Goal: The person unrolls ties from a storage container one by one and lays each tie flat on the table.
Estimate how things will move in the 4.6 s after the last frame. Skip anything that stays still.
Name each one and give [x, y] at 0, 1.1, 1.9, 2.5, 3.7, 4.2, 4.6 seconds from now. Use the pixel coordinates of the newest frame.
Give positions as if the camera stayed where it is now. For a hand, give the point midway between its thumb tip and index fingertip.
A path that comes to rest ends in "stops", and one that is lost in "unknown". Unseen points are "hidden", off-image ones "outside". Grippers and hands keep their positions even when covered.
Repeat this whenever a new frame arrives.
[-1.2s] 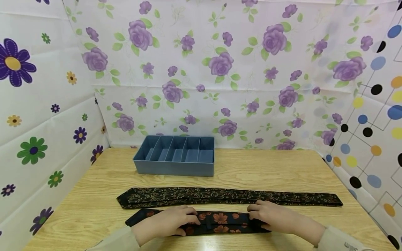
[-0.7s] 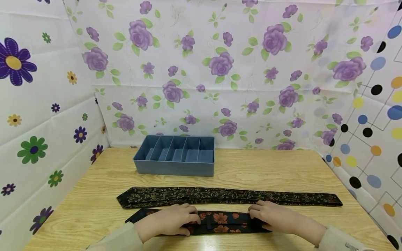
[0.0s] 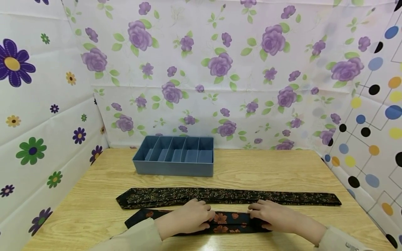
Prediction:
dark tie with orange flowers: [220, 222] [237, 222] [238, 222] [234, 222] [229, 221] stops
left hand: [207, 222] [227, 229] [226, 229] [221, 229] [214, 229] stops
right hand: [251, 221] [253, 221] [257, 222] [259, 221] [259, 222] [260, 222] [262, 222]

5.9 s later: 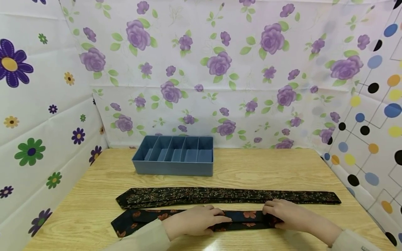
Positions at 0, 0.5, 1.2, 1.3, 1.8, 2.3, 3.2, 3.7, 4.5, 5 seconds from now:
dark tie with orange flowers: [234, 220] [246, 220] [248, 219] [248, 220] [249, 219] [246, 219] [243, 220] [243, 219] [244, 220] [253, 220]
left hand: [221, 226] [233, 225] [234, 226] [235, 226] [234, 226] [231, 226] [229, 226] [228, 226] [230, 223] [238, 223]
right hand: [264, 220] [267, 220] [270, 220] [271, 220] [274, 219] [273, 219] [277, 219] [278, 219] [282, 220] [284, 221]

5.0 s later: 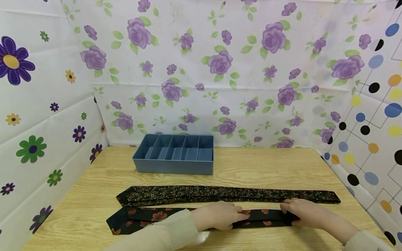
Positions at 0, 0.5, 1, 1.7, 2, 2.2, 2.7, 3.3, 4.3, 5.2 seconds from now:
dark tie with orange flowers: [252, 218] [179, 215] stops
left hand: [238, 222] [250, 223] [256, 224] [256, 223] [255, 223] [255, 223] [255, 222] [254, 223] [251, 223] [250, 223]
right hand: [284, 220] [283, 220] [285, 221] [289, 220] [292, 219] [292, 218] [295, 217] [302, 220] [304, 220] [309, 219]

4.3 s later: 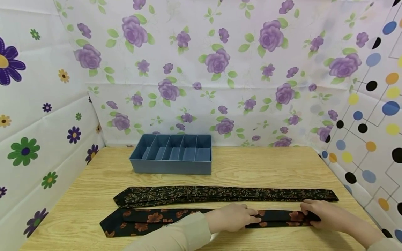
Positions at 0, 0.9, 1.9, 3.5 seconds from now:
dark tie with orange flowers: [180, 215] [180, 215] [180, 214] [204, 214]
right hand: [302, 218] [307, 218] [317, 219] [325, 215]

